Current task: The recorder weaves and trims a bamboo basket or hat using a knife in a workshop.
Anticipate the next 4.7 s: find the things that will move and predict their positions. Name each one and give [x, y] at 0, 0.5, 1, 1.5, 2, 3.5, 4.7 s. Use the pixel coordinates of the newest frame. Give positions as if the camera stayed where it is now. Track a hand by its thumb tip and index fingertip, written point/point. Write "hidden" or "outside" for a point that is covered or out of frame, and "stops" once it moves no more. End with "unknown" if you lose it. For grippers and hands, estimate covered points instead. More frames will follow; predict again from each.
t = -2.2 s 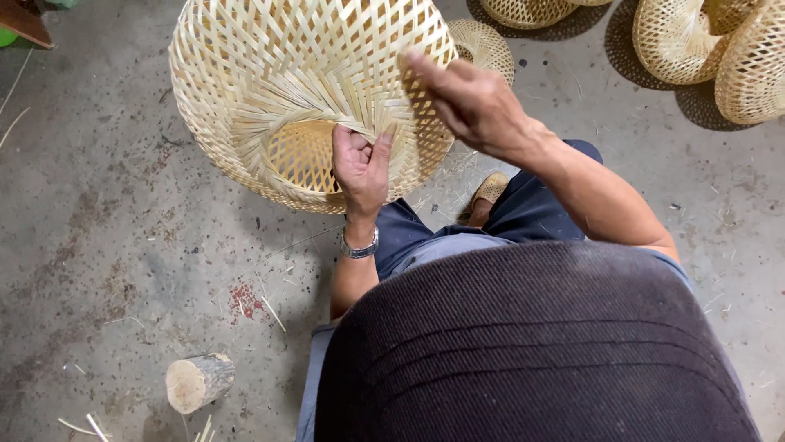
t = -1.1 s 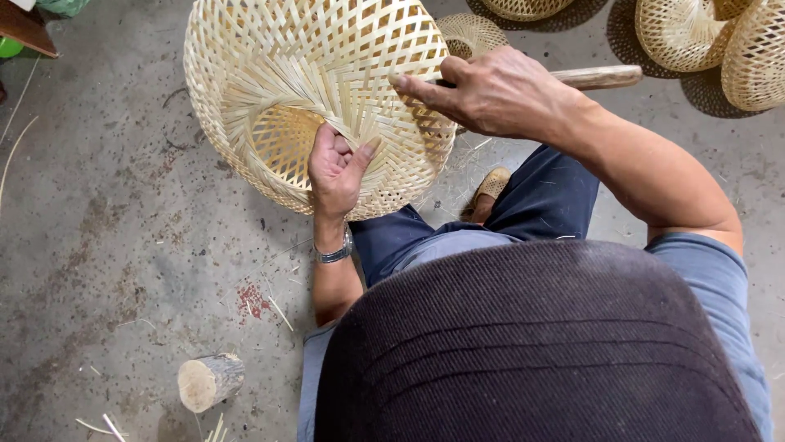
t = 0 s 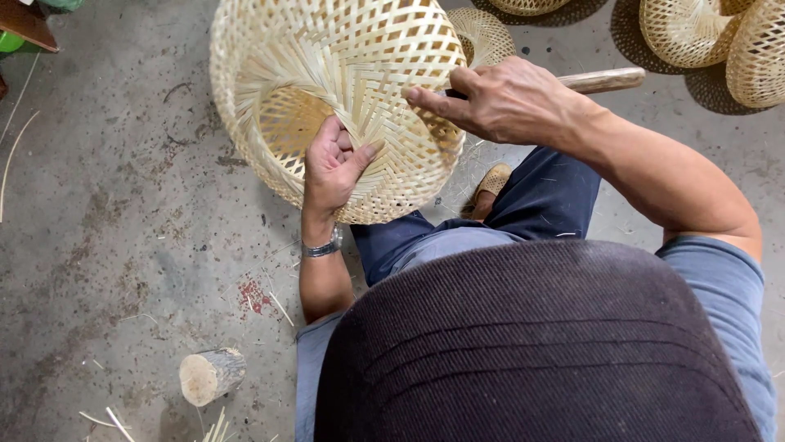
large woven bamboo basket: [337, 96] [375, 104] [352, 90] [320, 90] [295, 97] [296, 96] [289, 95]
long wooden-handled knife: [540, 87] [562, 90] [599, 110] [541, 133] [486, 154] hidden hidden
left hand: [371, 143]/[362, 113] [384, 150]/[383, 113] [384, 140]/[377, 110] [352, 112]/[333, 93] [332, 109]/[312, 99] [333, 112]/[311, 101] [322, 118]/[301, 104]
right hand: [454, 107]/[409, 88] [487, 121]/[447, 110] [578, 10]/[572, 22] [464, 124]/[462, 93] [439, 128]/[437, 89] [437, 61]/[443, 5] [437, 59]/[436, 21]

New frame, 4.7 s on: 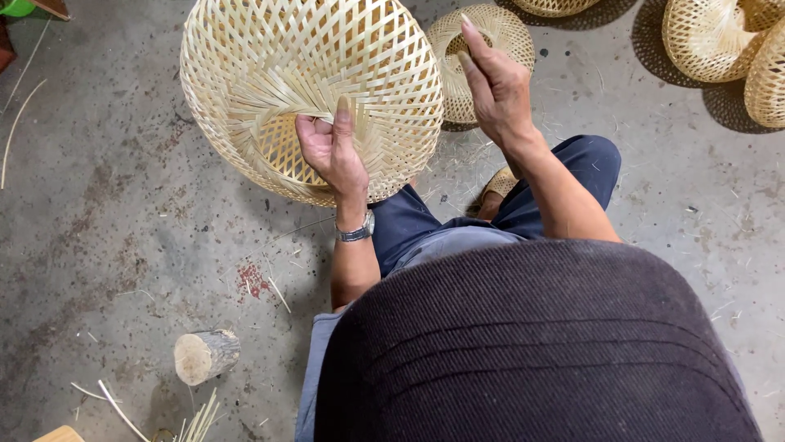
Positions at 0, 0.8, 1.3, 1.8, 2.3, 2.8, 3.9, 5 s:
large woven bamboo basket: [312, 86] [320, 85] [319, 85] [318, 86] [318, 90] [318, 91] [326, 88] [332, 52]
left hand: [343, 111]/[323, 96] [354, 114]/[335, 102] [360, 112]/[342, 100] [360, 115]/[339, 100] [356, 117]/[336, 105] [366, 116]/[349, 108] [355, 110]/[335, 102] [353, 48]/[329, 37]
right hand: [464, 59]/[466, 20] [423, 107]/[414, 69] [438, 116]/[430, 86] [429, 106]/[435, 51] [473, 53]/[478, 13] [413, 122]/[411, 61] [445, 105]/[440, 69] [459, 104]/[478, 45]

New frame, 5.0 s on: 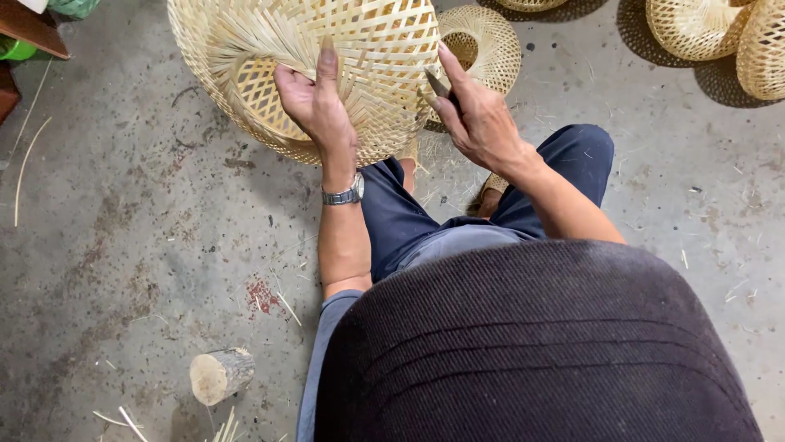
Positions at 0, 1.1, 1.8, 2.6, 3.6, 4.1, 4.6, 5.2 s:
large woven bamboo basket: [307, 59] [339, 72] [325, 71] [289, 78] [290, 80] [297, 71] [302, 73] [279, 77]
long wooden-handled knife: [472, 120] [481, 101] [460, 129] [462, 123] [497, 112] [464, 128] [464, 128] [465, 114]
left hand: [326, 54]/[303, 45] [324, 70]/[309, 49] [326, 73]/[307, 59] [335, 89]/[301, 77] [317, 99]/[289, 89] [312, 99]/[281, 84] [312, 104]/[287, 88] [330, 125]/[295, 108]
right hand: [436, 101]/[448, 41] [431, 103]/[437, 70] [414, 106]/[421, 77] [401, 119]/[394, 63] [483, 58]/[491, 17] [424, 117]/[433, 54] [422, 115]/[433, 51] [417, 82]/[424, 34]

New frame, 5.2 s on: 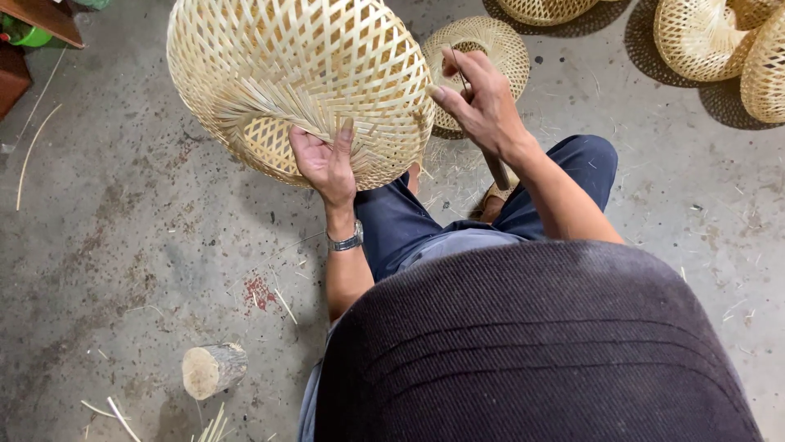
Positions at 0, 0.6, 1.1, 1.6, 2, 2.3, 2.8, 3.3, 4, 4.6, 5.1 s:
large woven bamboo basket: [302, 80] [310, 85] [331, 84] [342, 94] [353, 100] [355, 97] [351, 80] [329, 68] [326, 65] [336, 73] [320, 80]
long wooden-handled knife: [481, 123] [469, 130] [479, 132] [487, 142] [492, 139] [495, 140] [497, 132] [487, 135] [491, 135] [501, 140] [503, 174]
left hand: [348, 129]/[315, 111] [327, 119]/[293, 90] [323, 100]/[301, 73] [330, 100]/[306, 68] [337, 99]/[322, 71] [336, 95]/[327, 67] [347, 100]/[322, 64] [354, 110]/[315, 71] [332, 114]/[302, 79] [328, 119]/[308, 87] [321, 116]/[297, 89]
right hand: [435, 90]/[444, 45] [405, 121]/[426, 47] [425, 123]/[430, 85] [441, 127]/[439, 100] [451, 137]/[431, 109] [447, 133]/[437, 112] [458, 97]/[463, 56] [447, 103]/[451, 46] [450, 117]/[459, 55] [476, 74]/[475, 37] [489, 110]/[475, 106]

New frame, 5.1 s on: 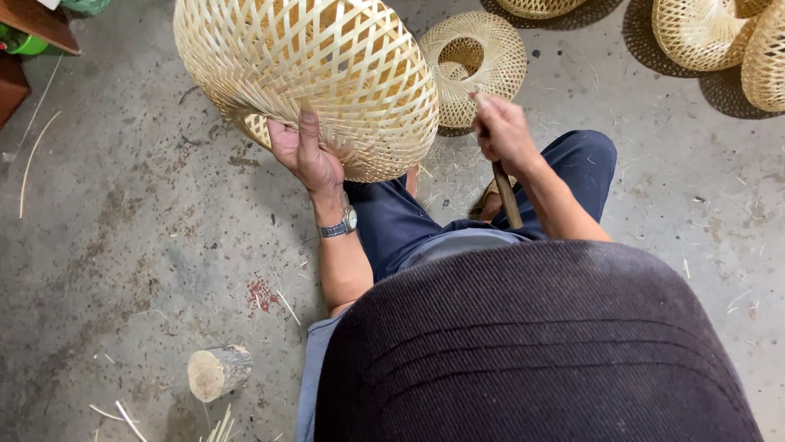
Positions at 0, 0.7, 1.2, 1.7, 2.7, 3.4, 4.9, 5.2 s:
large woven bamboo basket: [307, 76] [299, 81] [288, 82] [291, 82] [315, 76] [321, 78] [355, 95] [356, 94]
long wooden-handled knife: [498, 166] [480, 135] hidden hidden [474, 99] [477, 111] [484, 116] [485, 93]
left hand: [309, 113]/[285, 87] [324, 115]/[292, 95] [318, 118]/[291, 100] [323, 122]/[293, 102] [336, 126]/[311, 99] [361, 139]/[331, 111] [327, 135]/[318, 102] [337, 134]/[325, 99]
right hand: [481, 101]/[467, 98] [415, 108]/[407, 59] [432, 103]/[429, 64] [418, 100]/[410, 55] [430, 73]/[428, 23] [427, 80]/[425, 32] [421, 125]/[407, 85] [410, 120]/[424, 77]

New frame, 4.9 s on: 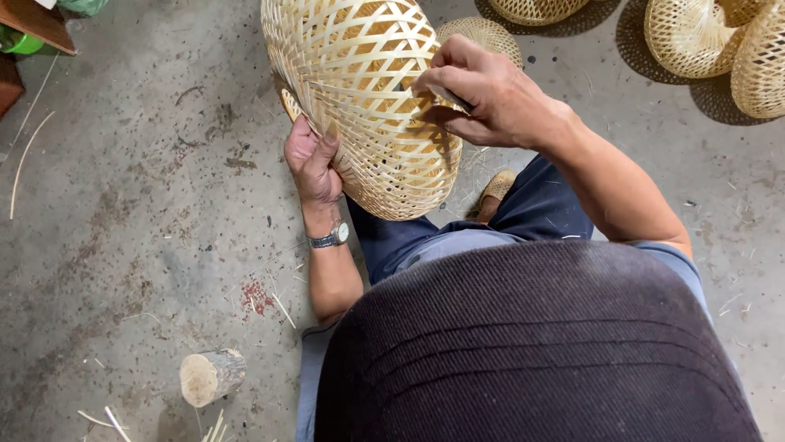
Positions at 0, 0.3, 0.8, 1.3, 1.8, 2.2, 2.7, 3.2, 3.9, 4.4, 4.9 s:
large woven bamboo basket: [362, 92] [363, 91] [363, 92] [359, 86] [340, 67] [348, 66] [356, 76] [363, 83] [318, 72] [303, 77] [305, 78]
long wooden-handled knife: [493, 117] [495, 94] [494, 96] [505, 107] [492, 169] [492, 141] [493, 121] [489, 119] [491, 173] [456, 128] [461, 132]
left hand: [332, 132]/[324, 99] [342, 132]/[330, 96] [345, 132]/[332, 93] [342, 140]/[328, 99] [321, 62]/[311, 64] [321, 59]/[315, 59] [321, 57]/[318, 46] [329, 60]/[328, 49] [337, 83]/[320, 72] [347, 107]/[328, 100] [349, 111]/[329, 105]
right hand: [429, 124]/[416, 83] [418, 119]/[433, 76] [432, 128]/[424, 78] [450, 101]/[469, 41] [477, 119]/[466, 124] [449, 114]/[454, 87] [439, 128]/[431, 98] [444, 143]/[438, 106] [489, 126]/[474, 120] [415, 116]/[432, 60] [416, 114]/[407, 75]

